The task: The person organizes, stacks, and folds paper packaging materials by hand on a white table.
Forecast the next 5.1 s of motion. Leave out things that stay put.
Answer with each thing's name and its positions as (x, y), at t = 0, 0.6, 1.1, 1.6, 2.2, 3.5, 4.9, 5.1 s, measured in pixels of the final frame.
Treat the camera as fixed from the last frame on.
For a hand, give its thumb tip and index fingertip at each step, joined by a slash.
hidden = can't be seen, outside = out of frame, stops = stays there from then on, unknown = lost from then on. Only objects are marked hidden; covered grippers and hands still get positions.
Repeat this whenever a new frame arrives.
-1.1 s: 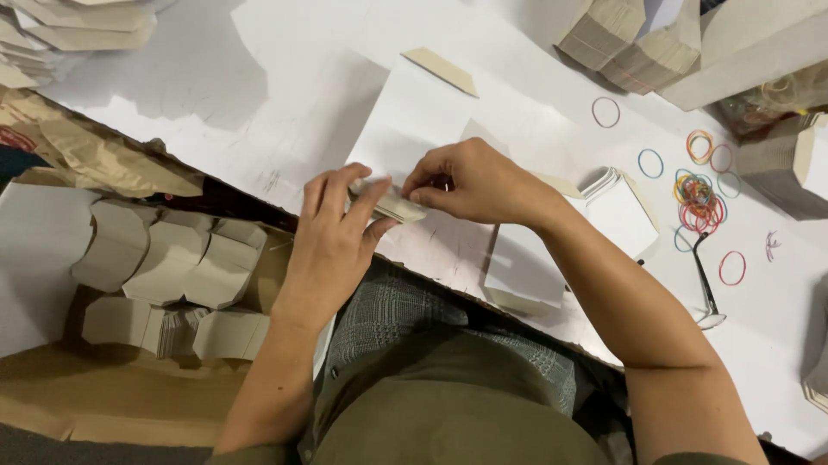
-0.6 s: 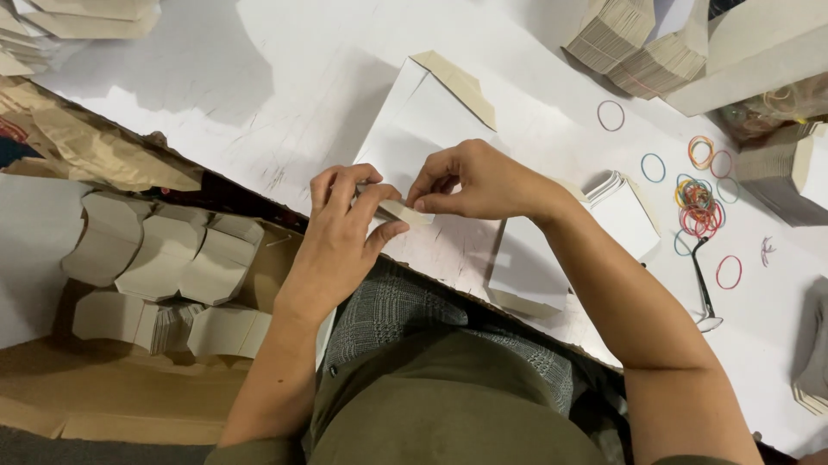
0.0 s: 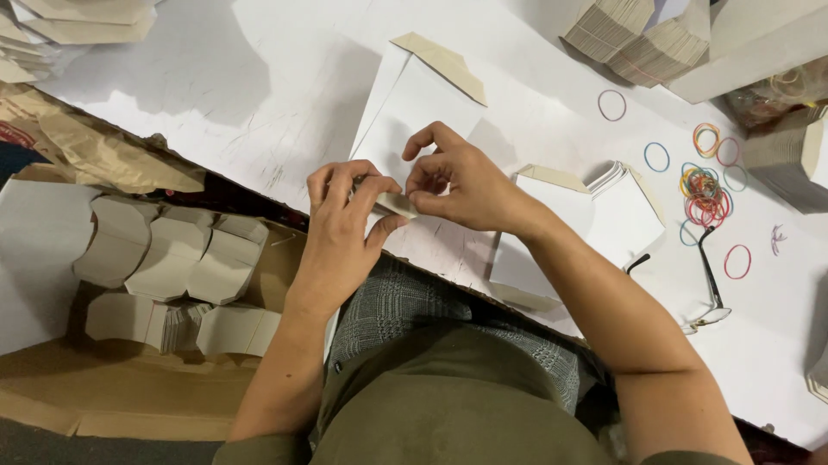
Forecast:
fanned stack of white paper sleeves with tan flaps: (414, 123) (420, 122) (432, 125) (425, 129) (414, 121) (426, 120) stops
left hand: (407, 220)/(396, 190) (415, 219)/(396, 187) (406, 186)/(396, 176) (394, 173)/(386, 173) (381, 178)/(378, 159) (404, 185)/(403, 166) (385, 185)/(399, 182) (407, 207)/(407, 185)
right hand: (413, 204)/(415, 201) (447, 206)/(456, 214) (451, 203)/(457, 185) (436, 201)/(431, 191) (422, 204)/(418, 200) (449, 226)/(445, 211) (423, 226)/(424, 211) (428, 228)/(429, 201)

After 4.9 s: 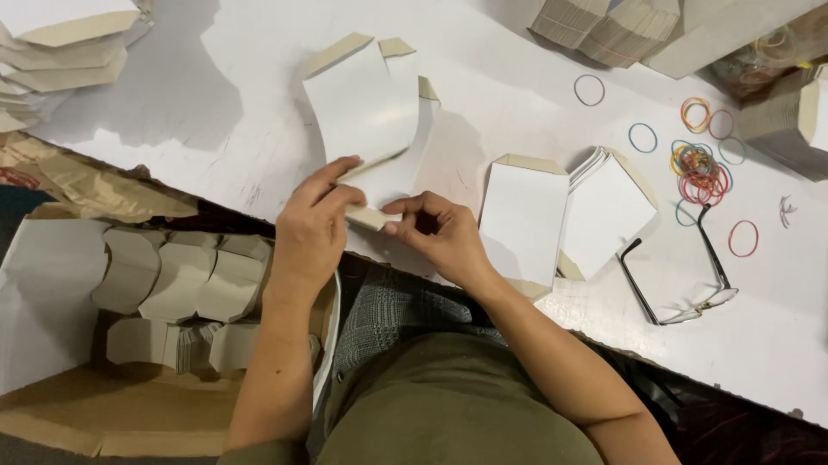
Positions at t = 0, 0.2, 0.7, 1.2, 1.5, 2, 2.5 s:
left hand: (344, 193)/(356, 188) (365, 211)/(364, 190) (372, 220)/(362, 207) stops
right hand: (390, 228)/(392, 214) (393, 229)/(394, 203) (394, 211)/(390, 206) (389, 217)/(395, 208) (392, 209)/(397, 198) (386, 218)/(390, 208) (414, 214)/(419, 213)

